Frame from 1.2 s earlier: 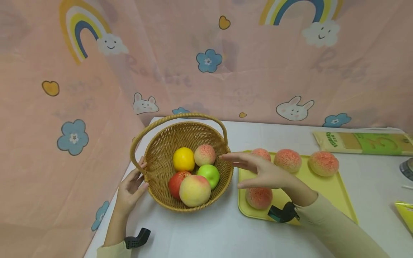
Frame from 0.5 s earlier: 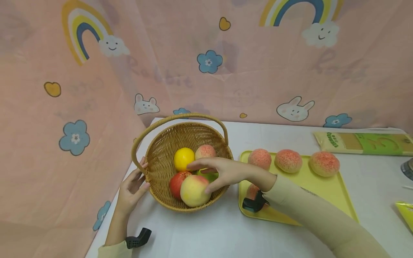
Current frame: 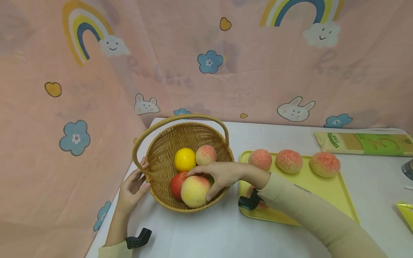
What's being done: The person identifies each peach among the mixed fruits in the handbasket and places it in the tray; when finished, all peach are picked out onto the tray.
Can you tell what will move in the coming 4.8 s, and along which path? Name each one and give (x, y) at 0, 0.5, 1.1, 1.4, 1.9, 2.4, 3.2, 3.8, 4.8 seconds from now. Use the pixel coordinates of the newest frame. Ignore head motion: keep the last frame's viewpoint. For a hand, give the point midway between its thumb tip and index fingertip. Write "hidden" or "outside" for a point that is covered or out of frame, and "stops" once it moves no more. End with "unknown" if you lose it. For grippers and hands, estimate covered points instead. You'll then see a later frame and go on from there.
large yellow peach with red blush: (196, 191) (197, 187) (239, 175) (274, 177) (300, 196) (298, 198) (294, 201) stops
right hand: (201, 187) (200, 186) (242, 174) (276, 175) (300, 191) (299, 194) (307, 177) (246, 163) (202, 147)

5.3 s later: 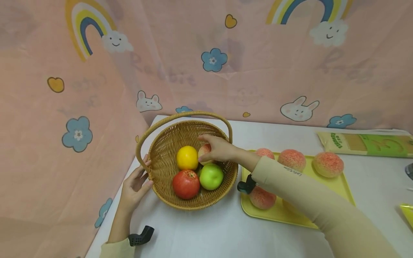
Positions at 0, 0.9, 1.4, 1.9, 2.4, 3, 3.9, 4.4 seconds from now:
speckled pink peach: (206, 153) (205, 160) (204, 160) (202, 156) (202, 150) (239, 159) (339, 189) (338, 201)
right hand: (204, 148) (208, 154) (208, 157) (206, 154) (206, 148) (243, 155) (343, 181) (342, 191)

